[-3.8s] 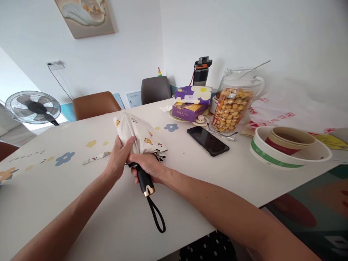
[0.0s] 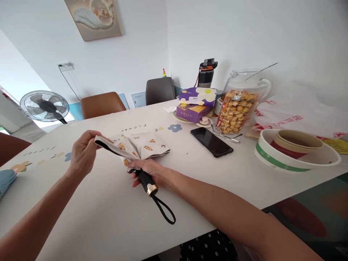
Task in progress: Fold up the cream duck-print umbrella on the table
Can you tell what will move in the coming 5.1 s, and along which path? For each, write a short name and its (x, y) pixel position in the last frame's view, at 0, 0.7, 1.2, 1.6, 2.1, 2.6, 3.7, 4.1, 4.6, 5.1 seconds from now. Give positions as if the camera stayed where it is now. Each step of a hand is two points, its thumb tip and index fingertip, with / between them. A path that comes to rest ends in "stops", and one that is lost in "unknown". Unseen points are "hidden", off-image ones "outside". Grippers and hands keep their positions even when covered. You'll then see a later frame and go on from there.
cream duck-print umbrella: (135, 152) (135, 150) (133, 152) (138, 151) (129, 158) (126, 156) (126, 152) (129, 147) (132, 151) (131, 155)
left hand: (100, 140)/(103, 138) (99, 163)/(104, 164) (103, 150)/(107, 150) (132, 145)/(129, 142) (119, 138)/(122, 137) (115, 137)/(117, 135) (133, 156)/(132, 161) (136, 160)/(134, 160) (124, 144)/(130, 141) (127, 145)/(131, 143)
right hand: (127, 165)/(130, 167) (135, 148)/(136, 158) (127, 164)/(134, 163) (130, 168)/(134, 167) (121, 179)/(127, 177) (118, 177)/(125, 181) (120, 166)/(130, 175) (126, 157)/(128, 169) (124, 163)/(131, 170) (122, 168)/(125, 168)

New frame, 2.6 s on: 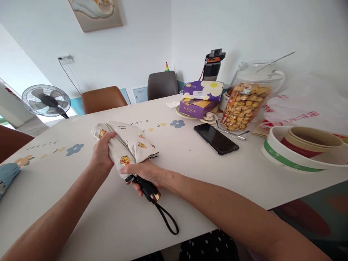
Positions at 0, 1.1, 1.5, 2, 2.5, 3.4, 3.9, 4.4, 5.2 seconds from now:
cream duck-print umbrella: (127, 152) (127, 148) (130, 143) (133, 147) (132, 151) (128, 159) (138, 153) (139, 154) (136, 150)
left hand: (116, 132)/(118, 131) (134, 152)/(134, 157) (137, 156)/(136, 156) (125, 140)/(131, 136) (128, 140)/(132, 139) (115, 136)/(113, 136) (120, 136)/(116, 130) (158, 143)/(166, 141) (100, 150)/(105, 145)
right hand: (119, 173)/(126, 178) (121, 162)/(131, 172) (126, 153)/(129, 165) (125, 159)/(132, 166) (122, 164)/(126, 164) (119, 179)/(128, 178) (125, 165)/(130, 168) stops

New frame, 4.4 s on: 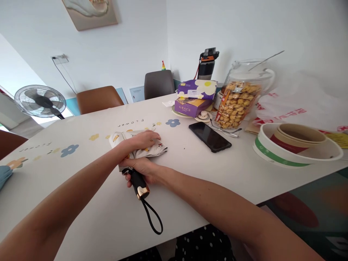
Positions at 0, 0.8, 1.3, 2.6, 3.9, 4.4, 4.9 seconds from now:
cream duck-print umbrella: (133, 153) (131, 149) (128, 150) (134, 148) (131, 145) stops
left hand: (154, 142)/(161, 139) (94, 150)/(99, 145) (97, 163)/(101, 162) (114, 141)/(114, 137) (122, 140)/(121, 142) (127, 149)/(126, 147) (124, 146)/(121, 147)
right hand: (117, 165)/(123, 165) (119, 163)/(124, 165) (122, 153)/(124, 160) (120, 161)/(128, 161) (121, 155)/(127, 159) (121, 156)/(128, 160) (120, 158)/(127, 163)

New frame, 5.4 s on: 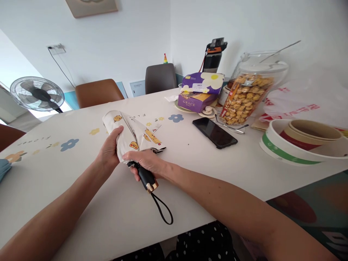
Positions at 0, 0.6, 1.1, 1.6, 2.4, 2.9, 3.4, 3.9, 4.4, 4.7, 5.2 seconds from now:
left hand: (124, 126)/(131, 128) (125, 128)/(129, 128) (125, 129)/(131, 130) (122, 128)/(127, 129) (110, 125)/(114, 125) (100, 124)/(111, 125) (101, 127)/(111, 129) (105, 130)/(105, 129) (106, 132)/(104, 129) (107, 132)/(105, 127) (111, 130)/(109, 128)
right hand: (122, 156)/(130, 162) (123, 155)/(130, 162) (122, 155)/(128, 162) (122, 159)/(130, 162) (121, 163)/(130, 164) (122, 164)/(130, 165) (122, 161)/(129, 164) (123, 160)/(130, 164) (125, 157)/(131, 161) stops

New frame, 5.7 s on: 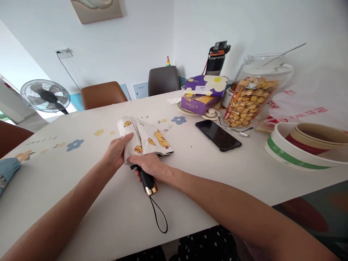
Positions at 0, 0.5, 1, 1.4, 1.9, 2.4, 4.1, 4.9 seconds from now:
cream duck-print umbrella: (139, 145) (135, 144) (142, 144) (146, 146) (144, 146) (146, 145) (138, 146) (139, 146)
left hand: (135, 134)/(134, 136) (132, 136)/(133, 135) (136, 135)/(134, 135) (143, 130)/(147, 125) (163, 143)/(174, 140) (159, 123)/(164, 123) (106, 151)/(112, 149) (124, 143)/(123, 140)
right hand: (129, 160)/(134, 163) (124, 161)/(126, 164) (131, 161)/(135, 161) (133, 156)/(137, 158) (133, 157)/(136, 158) (132, 157)/(135, 159) (130, 152)/(135, 155) (130, 154)/(135, 157)

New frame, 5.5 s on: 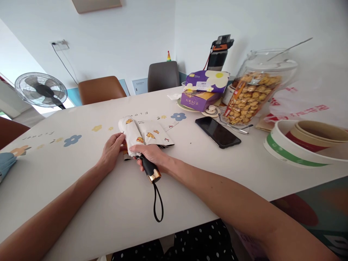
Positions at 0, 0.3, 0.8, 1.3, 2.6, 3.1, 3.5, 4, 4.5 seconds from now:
cream duck-print umbrella: (138, 141) (138, 141) (138, 141) (138, 142) (138, 141) (129, 148) (127, 147) (123, 151) (129, 147)
left hand: (125, 135)/(126, 135) (126, 133)/(127, 135) (125, 135)/(126, 136) (126, 135)/(128, 135) (126, 134)/(130, 136) (122, 130)/(124, 130) (121, 129)/(123, 126) (101, 122)/(102, 123) (118, 126)/(123, 127)
right hand: (129, 149)/(133, 152) (130, 148)/(134, 152) (129, 149)/(133, 152) (131, 148)/(133, 151) (129, 151)/(134, 155) (121, 164)/(128, 168) (120, 165)/(125, 167) (117, 172)/(128, 171) (122, 163)/(131, 167)

